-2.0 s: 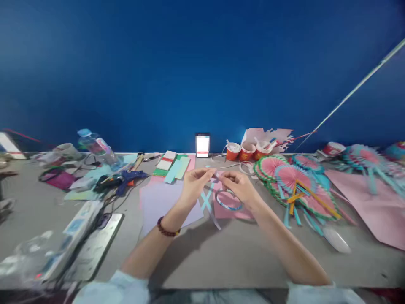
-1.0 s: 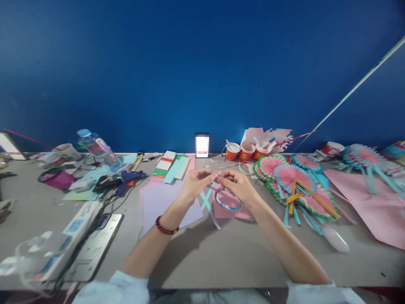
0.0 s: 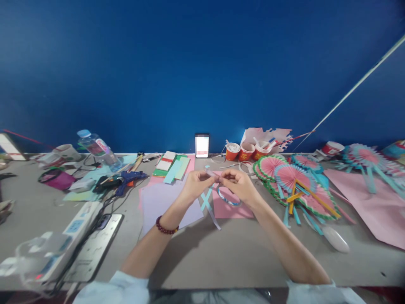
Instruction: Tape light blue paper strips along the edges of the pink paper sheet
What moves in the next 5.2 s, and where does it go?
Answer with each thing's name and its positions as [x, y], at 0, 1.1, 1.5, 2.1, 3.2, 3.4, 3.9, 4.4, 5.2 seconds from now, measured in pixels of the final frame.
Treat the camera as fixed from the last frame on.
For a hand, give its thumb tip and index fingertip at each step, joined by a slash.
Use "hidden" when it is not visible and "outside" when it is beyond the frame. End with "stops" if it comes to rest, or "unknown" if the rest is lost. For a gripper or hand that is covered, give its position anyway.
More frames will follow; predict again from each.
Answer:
thin tape roll: [230, 195] [229, 187] [224, 195] [226, 194] [227, 196] [227, 195] [229, 194] [225, 195] [225, 195]
left hand: [219, 177]/[219, 179] [213, 168]/[212, 174] [212, 168]/[210, 173] [217, 171]/[215, 174] [214, 170]/[215, 173] [215, 170]/[216, 173] [219, 175]/[216, 169] [216, 174]/[209, 161] [216, 173]/[210, 162]
right hand: [219, 179]/[220, 179] [223, 180]/[218, 183] [220, 177]/[223, 172] [219, 179]/[224, 171] [218, 176]/[218, 176] [219, 175]/[218, 175] [221, 175]/[219, 176] [219, 176]/[218, 175] [218, 178]/[221, 172]

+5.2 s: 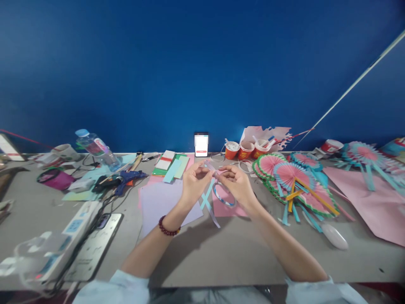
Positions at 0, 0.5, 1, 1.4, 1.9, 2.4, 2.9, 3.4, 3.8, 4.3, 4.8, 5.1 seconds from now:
lavender paper strip: [210, 169] [210, 169] [208, 169] [208, 169] [207, 166] [204, 165] [203, 164] [206, 164] [203, 163] [203, 163] [206, 163] [202, 162]
left hand: [214, 171]/[209, 161] [218, 173]/[212, 162] [213, 168]/[205, 163] [214, 168]/[203, 164] [211, 166]/[207, 158] [212, 167]/[212, 173] [211, 166]/[212, 173] [216, 170]/[215, 175] [212, 168]/[211, 174] [211, 167]/[211, 175] [217, 174]/[216, 174] [214, 171]/[212, 174]

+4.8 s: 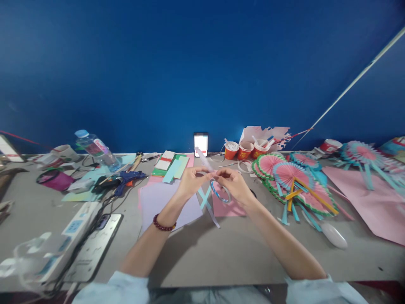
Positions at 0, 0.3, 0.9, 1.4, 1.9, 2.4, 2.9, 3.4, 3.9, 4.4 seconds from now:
lavender paper strip: [206, 163] [202, 162] [202, 163] [201, 160] [200, 160] [205, 161] [200, 161] [199, 158] [196, 158] [200, 161]
thin tape roll: [220, 190] [220, 191] [220, 189] [217, 188] [214, 187] [213, 187] [212, 182] [213, 183] stops
left hand: [216, 174]/[216, 173] [213, 171]/[211, 173] [212, 169]/[210, 174] [211, 169]/[210, 175] [209, 166]/[207, 174] [213, 173]/[211, 177] [207, 165]/[207, 174] [206, 164]/[204, 170] [213, 169]/[211, 174] [214, 168]/[213, 173]

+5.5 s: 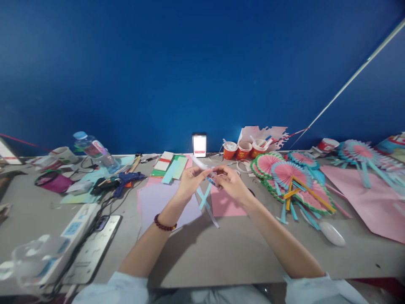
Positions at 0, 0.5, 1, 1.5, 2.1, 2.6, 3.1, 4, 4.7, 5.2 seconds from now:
left hand: [212, 170]/[211, 173] [213, 170]/[212, 174] [211, 170]/[211, 174] [216, 173]/[214, 175] [213, 169]/[213, 173] [205, 164]/[207, 174] [213, 171]/[211, 173] [218, 175]/[213, 174] [212, 169]/[208, 171] [215, 173]/[213, 172]

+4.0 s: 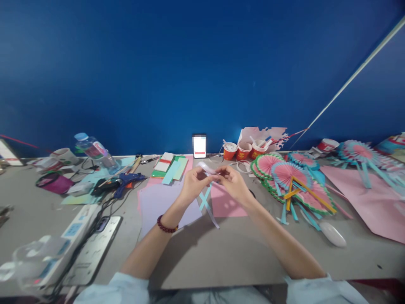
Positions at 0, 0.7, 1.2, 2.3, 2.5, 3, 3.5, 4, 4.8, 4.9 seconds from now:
thin tape roll: [218, 180] [217, 181] [219, 179] [215, 183] [215, 183] [218, 182] [218, 183] [215, 180] [241, 168] [241, 168]
left hand: [218, 176]/[214, 174] [212, 170]/[208, 171] [215, 174]/[213, 172] [212, 172]/[212, 173] [214, 174]/[214, 175] [218, 175]/[216, 174] [218, 176]/[217, 174] [212, 171]/[212, 171] [214, 176]/[213, 177] [217, 179]/[216, 179]
right hand: [214, 175]/[216, 173] [213, 175]/[214, 173] [215, 175]/[216, 172] [215, 175]/[212, 179] [218, 178]/[212, 179] [220, 179]/[214, 180] [216, 175]/[217, 182] [218, 171]/[219, 178] [239, 169]/[237, 171] [237, 172]/[236, 172]

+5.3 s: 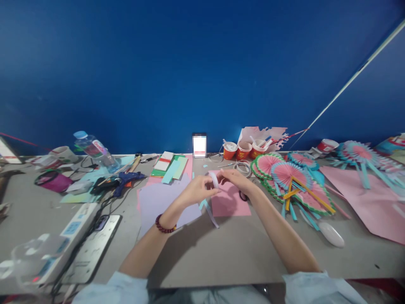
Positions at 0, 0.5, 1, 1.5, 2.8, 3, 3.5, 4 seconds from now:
lavender paper strip: [214, 177] [217, 174] [226, 165] [232, 165] [214, 176] stops
left hand: [222, 190]/[218, 194] [223, 193]/[216, 201] [225, 193]/[221, 200] [224, 199]/[220, 201] [214, 171]/[213, 175] [217, 174]/[215, 179] [216, 172]/[217, 175] [217, 175]/[217, 174]
right hand: [219, 170]/[217, 181] [218, 174]/[220, 176] [226, 164]/[227, 166] [234, 160]/[235, 161] [216, 175]/[218, 172] [217, 174]/[218, 174] [221, 172]/[221, 170] [221, 173]/[214, 171]

